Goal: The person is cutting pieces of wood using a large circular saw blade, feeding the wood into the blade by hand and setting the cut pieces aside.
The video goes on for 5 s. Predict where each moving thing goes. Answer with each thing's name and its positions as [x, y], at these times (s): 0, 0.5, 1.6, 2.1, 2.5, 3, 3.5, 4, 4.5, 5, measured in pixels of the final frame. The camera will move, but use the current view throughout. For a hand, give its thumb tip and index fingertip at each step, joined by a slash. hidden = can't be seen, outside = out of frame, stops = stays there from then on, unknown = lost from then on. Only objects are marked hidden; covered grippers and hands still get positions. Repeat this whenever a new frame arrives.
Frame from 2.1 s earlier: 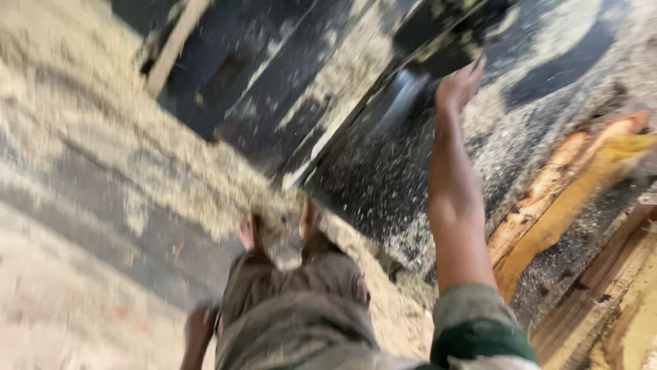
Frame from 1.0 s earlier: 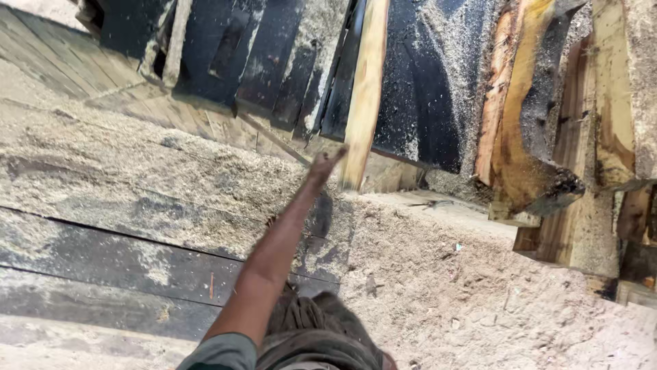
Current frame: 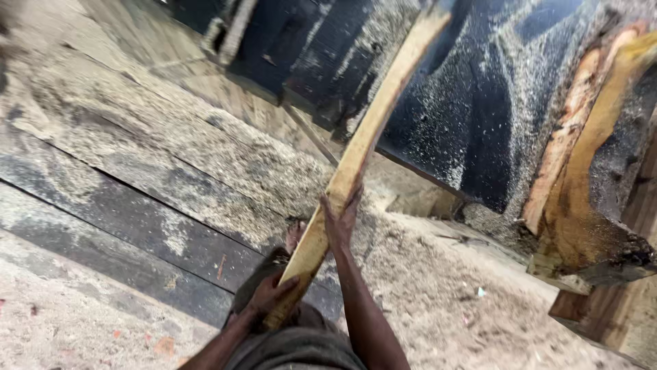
long pale wooden plank: [357, 159] [389, 89] [421, 19] [425, 8] outside outside outside outside [349, 216] [327, 170]
left hand: [296, 275]/[297, 267] [334, 202]/[332, 204] [371, 119]/[378, 82] [404, 71]/[400, 20] [427, 25]/outside [290, 200]/[261, 203] [276, 210]/[263, 212] [353, 162]/[340, 158] [294, 322]/[291, 313] [276, 283]/[276, 282]
right hand: [322, 194]/[365, 183] [333, 161]/[377, 152] [364, 100]/[396, 100] [410, 56]/[432, 42] [456, 129]/[475, 120] [449, 131]/[471, 124] [415, 148]/[436, 144] [383, 246]/[398, 239] [326, 245]/[356, 229] [297, 199]/[334, 188]

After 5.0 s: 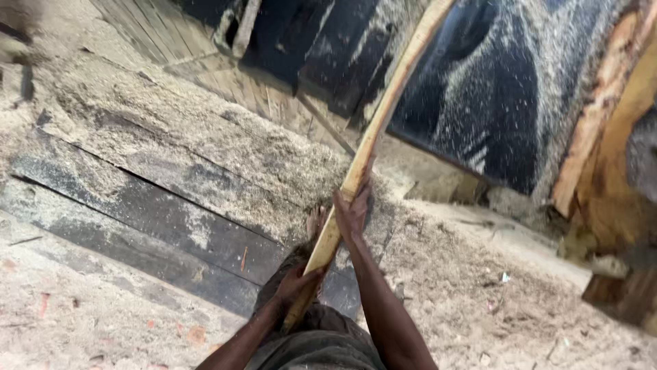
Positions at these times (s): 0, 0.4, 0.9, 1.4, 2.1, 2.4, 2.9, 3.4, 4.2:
long pale wooden plank: [362, 159] [386, 95] outside [447, 6] outside outside outside hidden hidden
curved yellow wood slab with dark bark: [621, 128] [621, 128] [621, 128] [621, 128] [621, 128] [621, 128] [621, 128] [621, 128] [521, 155]
left hand: [319, 270]/[319, 269] [348, 205]/[339, 201] [416, 80]/[401, 39] [413, 106]/[397, 66] [434, 37]/outside [445, 55]/[418, 2] [316, 216]/[292, 204] [345, 233]/[334, 223] [544, 282]/[557, 251]
right hand: [336, 189]/[371, 176] [352, 129]/[391, 119] [401, 49]/[428, 48] [398, 82]/[432, 72] [431, 19]/[448, 19] [480, 130]/[508, 121] [453, 170]/[492, 161] [540, 295]/[521, 288] [537, 256]/[499, 236]

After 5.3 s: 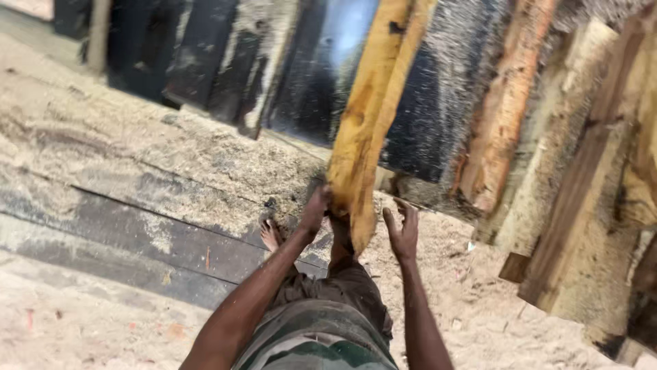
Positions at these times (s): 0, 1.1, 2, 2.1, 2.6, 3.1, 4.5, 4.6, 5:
curved yellow wood slab with dark bark: [378, 103] [293, 160] [292, 134] [291, 126] [288, 56] [293, 25] outside outside outside
left hand: [323, 184]/[332, 183] [258, 232]/[272, 224] [278, 212]/[283, 207] [279, 203]/[271, 192] [293, 126]/[285, 115] [307, 77]/[298, 72] [343, 69]/[325, 85] [343, 61]/[326, 78] [347, 34]/[327, 53]
right hand: [382, 207]/[391, 195] [289, 247]/[309, 225] [302, 228]/[316, 206] [305, 221]/[322, 201] [313, 144]/[328, 128] [324, 96]/[336, 89] [351, 66]/[375, 53] [350, 55]/[374, 40] [354, 28]/[378, 16]

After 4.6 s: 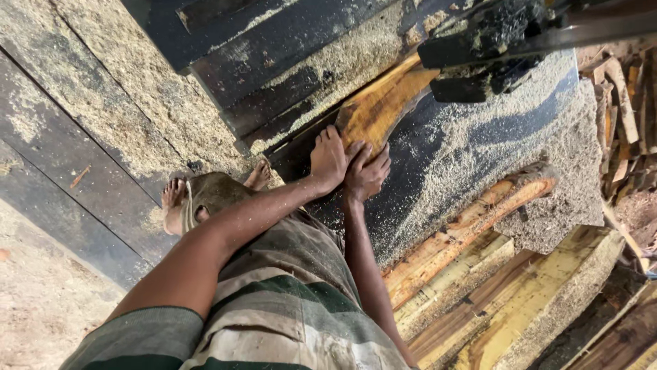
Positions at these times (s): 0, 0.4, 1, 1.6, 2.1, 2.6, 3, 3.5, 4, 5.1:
curved yellow wood slab with dark bark: [395, 95] [402, 86] [412, 91] [538, 159] [538, 159] [329, 186] [134, 221] [156, 158] [290, 33] [376, 33]
left hand: [361, 143]/[333, 135] [378, 125]/[348, 115] [275, 185]/[266, 185] [187, 189]/[183, 191] [246, 197]/[240, 190] [281, 219]/[278, 202] [146, 252]/[158, 236] [169, 213]/[178, 200] [248, 152]/[247, 115] [321, 138]/[298, 139]
right hand: [370, 146]/[390, 145] [386, 127]/[404, 129] [422, 97]/[435, 104] [338, 185]/[376, 186] [398, 204]/[424, 214] [299, 217]/[325, 209] [199, 233]/[217, 223] [218, 193]/[241, 186] [270, 151]/[285, 153] [338, 133]/[357, 145]

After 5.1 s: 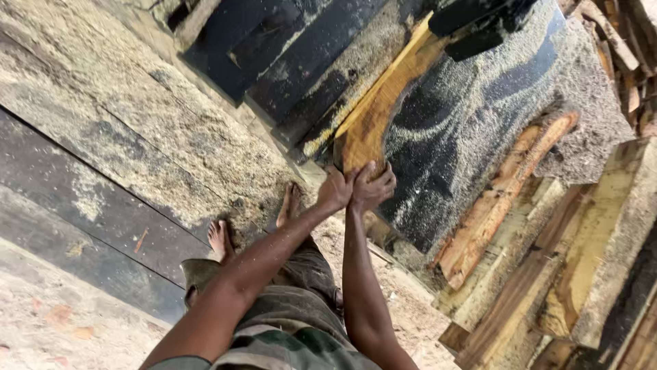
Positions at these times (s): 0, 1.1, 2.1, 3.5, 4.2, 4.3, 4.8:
curved yellow wood slab with dark bark: [390, 92] [420, 90] [374, 178] [280, 167] [334, 106] [337, 103] [319, 134]
left hand: [354, 173]/[334, 178] [359, 189]/[347, 190] [228, 269]/[225, 264] [221, 256]/[216, 230] [296, 152]/[298, 132] [304, 137]/[306, 118] [291, 211]/[277, 214]
right hand: [369, 166]/[388, 170] [442, 93]/[448, 106] [374, 195]/[393, 186] [246, 223]/[280, 207] [310, 119]/[351, 122] [316, 112]/[348, 117] [307, 210]/[325, 207]

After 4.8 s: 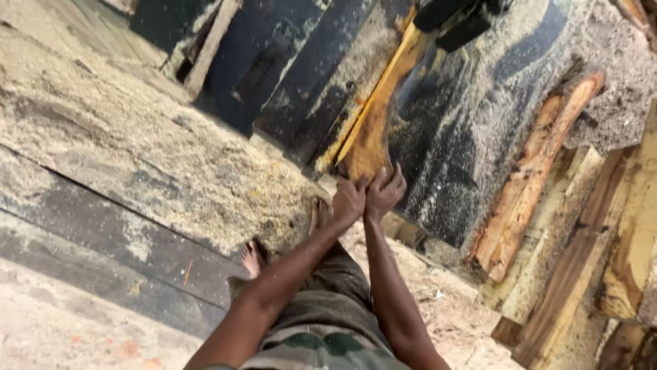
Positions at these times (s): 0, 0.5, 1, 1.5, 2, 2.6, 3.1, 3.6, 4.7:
curved yellow wood slab with dark bark: [385, 98] [394, 74] [422, 43] [462, 31] [462, 31] [327, 201] [315, 171] [342, 138] [343, 124]
left hand: [367, 180]/[352, 188] [382, 135]/[362, 145] [416, 74]/[389, 77] [315, 219]/[317, 207] [317, 244]/[306, 241] [274, 305]/[272, 287] [265, 262]/[261, 252] [317, 236]/[292, 188] [318, 199]/[313, 211]
right hand: [382, 176]/[396, 172] [399, 128]/[406, 130] [445, 59]/[449, 66] [429, 64]/[458, 55] [408, 183]/[411, 173] [275, 261]/[317, 239] [269, 217]/[312, 200] [304, 167]/[341, 164] [342, 184]/[347, 182]

